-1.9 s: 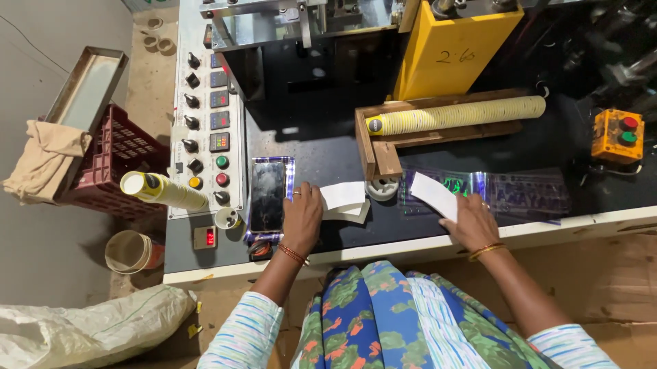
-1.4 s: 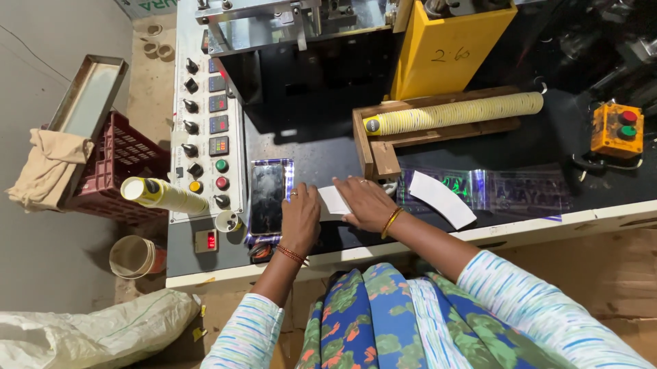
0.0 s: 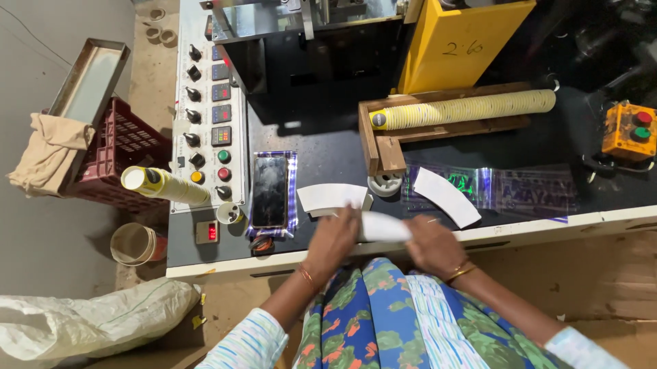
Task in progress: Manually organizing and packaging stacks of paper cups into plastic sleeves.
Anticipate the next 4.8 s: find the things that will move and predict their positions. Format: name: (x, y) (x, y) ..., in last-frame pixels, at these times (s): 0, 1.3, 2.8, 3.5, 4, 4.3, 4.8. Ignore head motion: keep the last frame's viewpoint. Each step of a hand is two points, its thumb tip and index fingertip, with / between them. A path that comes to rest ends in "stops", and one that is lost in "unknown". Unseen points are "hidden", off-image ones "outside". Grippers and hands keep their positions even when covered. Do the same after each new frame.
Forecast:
curved white paper blanks: (378, 227) (374, 244) hidden hidden hidden hidden hidden
curved white paper blanks: hidden hidden (379, 246) (445, 183) (454, 184) (454, 184) hidden
curved white paper blanks: hidden hidden (337, 196) (341, 195) (377, 246) (381, 246) (446, 181)
left hand: (347, 234)/(350, 215) (354, 254)/(352, 245) (361, 258)/(359, 253) (313, 203)/(317, 189) (356, 254)/(355, 242) (361, 254)/(361, 249) (322, 196)/(324, 184)
right hand: (408, 245)/(409, 225) (390, 254)/(384, 232) (392, 259)/(389, 243) (444, 209)/(461, 182) (391, 254)/(386, 229) (398, 256)/(395, 241) (454, 206)/(471, 179)

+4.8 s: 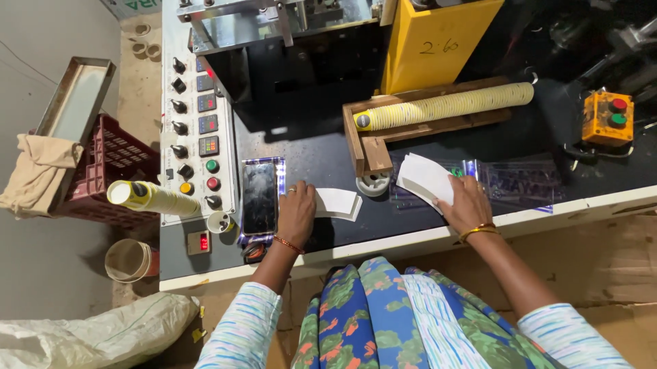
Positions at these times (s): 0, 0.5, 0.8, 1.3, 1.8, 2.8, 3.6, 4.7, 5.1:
curved white paper blanks: (331, 200) (370, 250) (371, 250) (432, 183) (436, 180) hidden hidden hidden hidden
curved white paper blanks: hidden (327, 203) (327, 203) (331, 202) (351, 224) (372, 247) hidden hidden hidden
curved white paper blanks: hidden hidden hidden hidden hidden (341, 214) (368, 243) (418, 194) (423, 197)
curved white paper blanks: hidden hidden hidden hidden hidden hidden (324, 202) (330, 203) (339, 209)
left hand: (308, 202)/(309, 190) (348, 256)/(348, 240) (351, 260)/(351, 251) (308, 213)/(311, 185) (328, 236)/(323, 212) (351, 258)/(351, 252) (344, 251)/(347, 230) (308, 217)/(308, 194) (314, 224)/(314, 199)
right hand: (439, 203)/(453, 175) (385, 260)/(377, 231) (386, 259)/(382, 243) (442, 213)/(454, 189) (383, 242)/(379, 207) (387, 259)/(384, 246) (379, 259)/(377, 222) (423, 215)/(435, 184) (369, 234)/(364, 205)

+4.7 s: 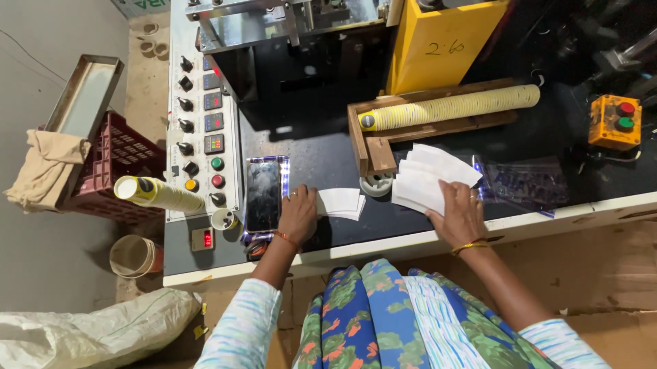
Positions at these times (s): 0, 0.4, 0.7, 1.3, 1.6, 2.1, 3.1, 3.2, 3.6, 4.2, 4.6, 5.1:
stack of white paper cup blanks: (436, 174) (436, 174) (436, 174) (436, 174) (436, 174) (436, 174) (485, 163) (486, 164) (487, 159) (510, 144) (503, 160) (498, 165)
curved white paper blanks: (334, 200) (343, 206) (364, 240) (407, 203) (417, 191) (427, 197) hidden hidden hidden hidden hidden hidden
curved white paper blanks: hidden hidden (337, 208) (346, 210) (354, 219) (370, 245) hidden hidden hidden hidden hidden hidden
left hand: (312, 214)/(312, 191) (318, 220)/(318, 195) (345, 247)/(345, 227) (342, 227)/(339, 194) (343, 238)/(337, 210) (347, 252)/(347, 231) (429, 193)/(461, 143) (427, 188)/(464, 143) (424, 186)/(456, 147) (439, 191)/(459, 160) stops
right hand: (428, 214)/(441, 183) (373, 232)/(369, 203) (379, 251)/(368, 223) (419, 226)/(421, 200) (409, 220)/(413, 191) (384, 258)/(378, 228) (455, 201)/(479, 145) (456, 200)/(479, 144) (458, 196)/(474, 154) (465, 205)/(473, 166) (469, 164)/(481, 143) (466, 178)/(470, 162)

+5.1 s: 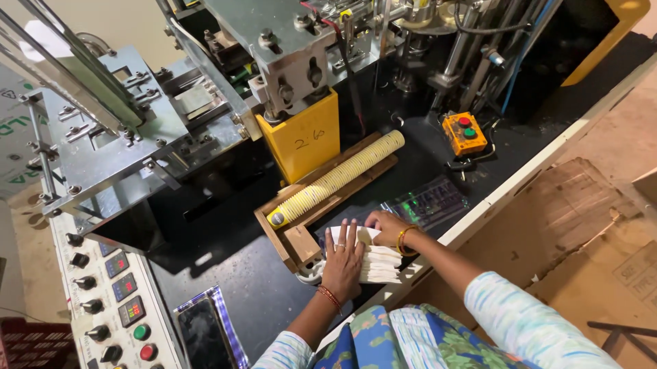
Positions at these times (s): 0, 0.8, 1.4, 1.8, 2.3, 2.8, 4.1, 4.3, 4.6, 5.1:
stack of white paper cup blanks: (374, 258) (370, 261) (366, 254) (374, 258) (375, 249) (383, 195) (414, 206) (389, 248) (373, 236) (332, 300)
left hand: (353, 278)/(358, 241) (360, 286)/(361, 243) (370, 272)/(361, 240) (361, 278)/(359, 245) (372, 277)/(360, 243) (378, 213)/(341, 187) (433, 288)/(414, 231) (382, 243)/(358, 206) (394, 278)/(362, 231) (344, 314)/(321, 277)
right hand: (374, 243)/(372, 226) (381, 282)/(370, 237) (379, 272)/(357, 239) (392, 274)/(376, 238) (387, 261)/(388, 232) (398, 239)/(419, 207) (427, 230)/(434, 206) (402, 265)/(412, 235) (383, 247)/(391, 228) (348, 307)/(332, 273)

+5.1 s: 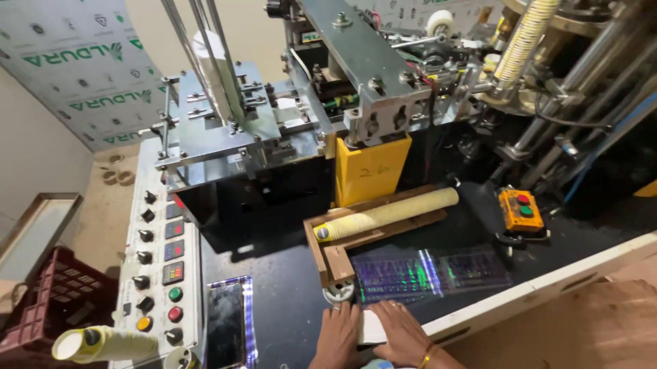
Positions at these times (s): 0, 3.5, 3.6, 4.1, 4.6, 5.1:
right hand: (377, 344)/(371, 305) outside outside outside outside outside

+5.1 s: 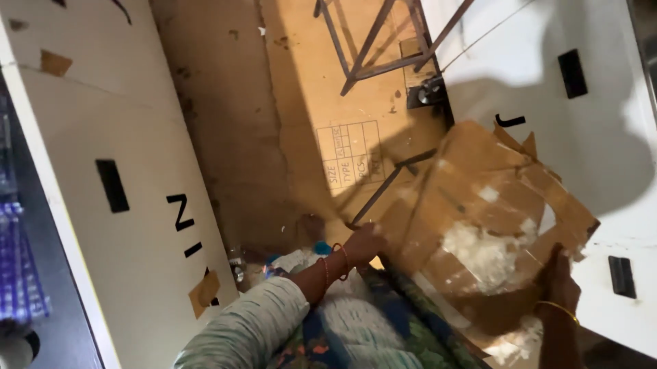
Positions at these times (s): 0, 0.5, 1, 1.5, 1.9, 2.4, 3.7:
stool with taped cardboard seat: (488, 234) (443, 230) (342, 153) (255, 157) (253, 204) (232, 235) (216, 311)
left hand: (383, 251)/(382, 242) (361, 195)/(353, 196) (278, 97)/(273, 91) (219, 155)/(196, 140) (234, 201)/(200, 206) (232, 213)/(226, 210) unknown
right hand: (566, 257)/(545, 270) (539, 228)/(524, 221) (457, 151)/(450, 155) (342, 179)/(325, 175) (387, 243)/(393, 236) (355, 168)/(358, 178) unknown

